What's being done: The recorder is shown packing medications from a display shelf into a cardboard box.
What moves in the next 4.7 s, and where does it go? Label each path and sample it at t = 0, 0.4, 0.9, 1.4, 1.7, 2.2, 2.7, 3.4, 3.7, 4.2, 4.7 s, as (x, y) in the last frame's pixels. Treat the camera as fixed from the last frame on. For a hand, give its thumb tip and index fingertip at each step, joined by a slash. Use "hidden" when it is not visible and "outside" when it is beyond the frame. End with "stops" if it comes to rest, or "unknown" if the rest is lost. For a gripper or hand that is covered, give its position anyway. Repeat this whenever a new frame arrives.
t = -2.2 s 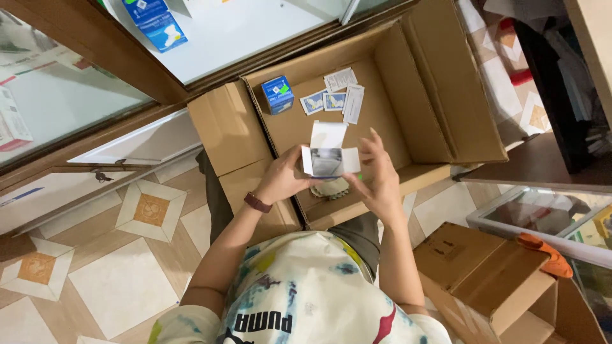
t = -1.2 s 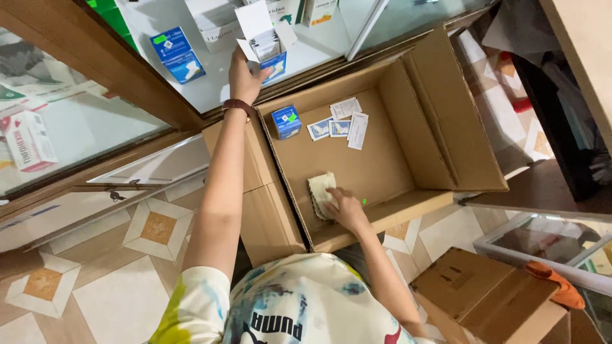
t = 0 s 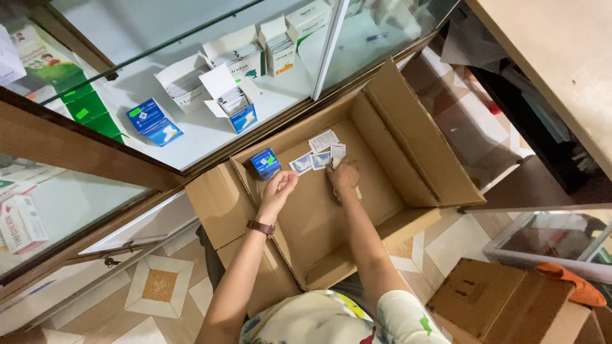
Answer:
cream cloth with dark pattern: (338, 186) (344, 197) (333, 239) (331, 258) (309, 266) (289, 266) (261, 274) (267, 254) (290, 274) (322, 248) (287, 255)
blue and white sachet: (338, 154) (338, 163) (312, 203) (306, 228) (306, 230) (297, 233) (277, 234) (277, 223) (283, 220) (282, 225) (267, 235)
left hand: (295, 178)/(297, 174) (296, 180)/(296, 175) (315, 192)/(305, 170) (300, 201)/(312, 184) (305, 205)/(316, 186) (301, 194)/(324, 180) (286, 193)/(313, 179) (281, 199)/(301, 178) (280, 193)/(298, 177) (292, 201)/(268, 172) (263, 203)/(266, 176)
right hand: (327, 166)/(347, 159) (336, 173)/(340, 169) (318, 216)/(321, 197) (329, 220)/(330, 199) (308, 225)/(321, 203) (327, 237)/(320, 209) (310, 235)/(306, 210) (310, 237)/(296, 212) (323, 260)/(307, 239) (340, 223)/(343, 207) (306, 227)/(308, 207)

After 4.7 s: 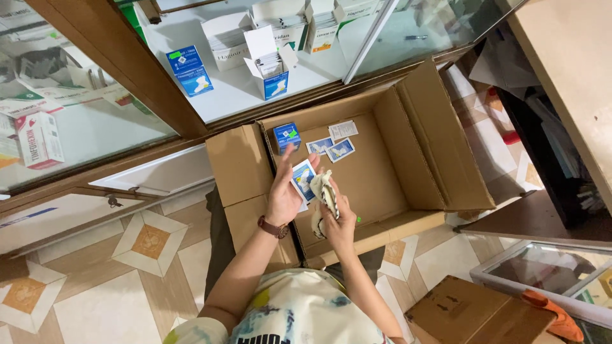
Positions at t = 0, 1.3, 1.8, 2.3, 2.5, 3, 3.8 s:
cream cloth with dark pattern: (324, 199) (308, 205) (329, 228) (341, 216) (345, 217) (340, 217) (337, 214)
blue and white sachet: (305, 181) (305, 179) (311, 181) (294, 143) (276, 96) (262, 57) hidden
left hand: (287, 167)/(293, 144) (288, 168)/(312, 153) (313, 175)/(320, 173) (295, 149)/(295, 140) (272, 106)/(263, 93) (264, 58)/(264, 51) (286, 52)/(286, 50)
right hand: (320, 202)/(326, 183) (315, 222)/(307, 197) (326, 230)/(323, 219) (339, 217)/(337, 210) (344, 220)/(346, 211) (341, 225)/(347, 210) (339, 224)/(345, 208)

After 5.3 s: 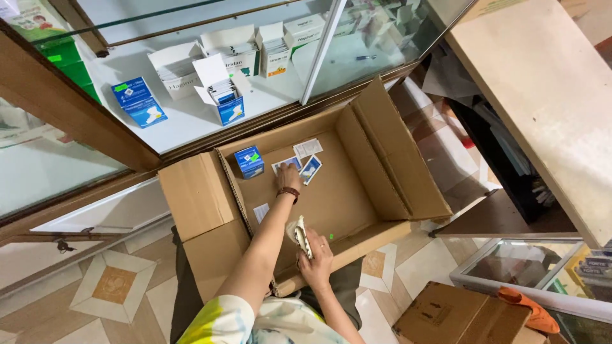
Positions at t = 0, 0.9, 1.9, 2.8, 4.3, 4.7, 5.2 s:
cream cloth with dark pattern: (300, 237) (311, 227) (255, 231) (290, 217) (294, 241) (290, 236) (285, 234)
blue and white sachet: (310, 169) (293, 213) (252, 206) (270, 217) (290, 207) (293, 214) (268, 185)
left hand: (303, 179)/(293, 167) (294, 218)/(300, 201) (228, 208)/(263, 182) (258, 212)/(277, 191) (279, 203)/(279, 197) (278, 200)/(279, 199) (258, 175)/(258, 159)
right hand: (302, 249)/(306, 230) (313, 224)/(311, 215) (267, 250)/(256, 223) (290, 225)/(290, 211) (295, 240)/(291, 233) (294, 249)/(290, 231) (294, 251)/(286, 227)

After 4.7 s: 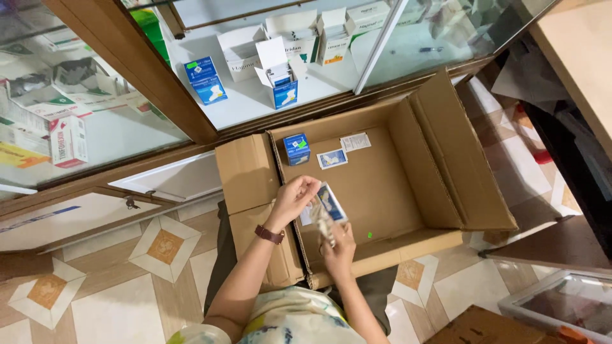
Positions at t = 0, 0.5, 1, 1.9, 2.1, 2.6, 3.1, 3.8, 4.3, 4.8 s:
cream cloth with dark pattern: (324, 225) (320, 221) (320, 221) (337, 223) (346, 224) (346, 225) (351, 226) (343, 235) (325, 197) (311, 238)
blue and white sachet: (331, 203) (311, 170) (281, 66) hidden hidden hidden hidden hidden hidden hidden
blue and white sachet: (332, 159) (332, 159) (332, 159) (332, 159) (332, 159) (345, 161) (325, 217) (287, 221) (283, 233) (280, 213)
left hand: (318, 187)/(318, 186) (302, 160)/(304, 144) (277, 63)/(275, 57) (336, 155)/(338, 154) (335, 155)/(336, 152) (333, 159)/(333, 159) (326, 213)/(343, 198) (300, 185)/(320, 170) (308, 192)/(334, 184) (292, 184)/(319, 169)
right hand: (327, 237)/(325, 219) (327, 239)/(322, 214) (325, 238)/(322, 215) (335, 228)/(344, 211) (342, 227)/(352, 216) (342, 226)/(351, 215) (350, 229)/(353, 219) (342, 239)/(343, 226) (323, 210)/(328, 188) (320, 260)/(310, 230)

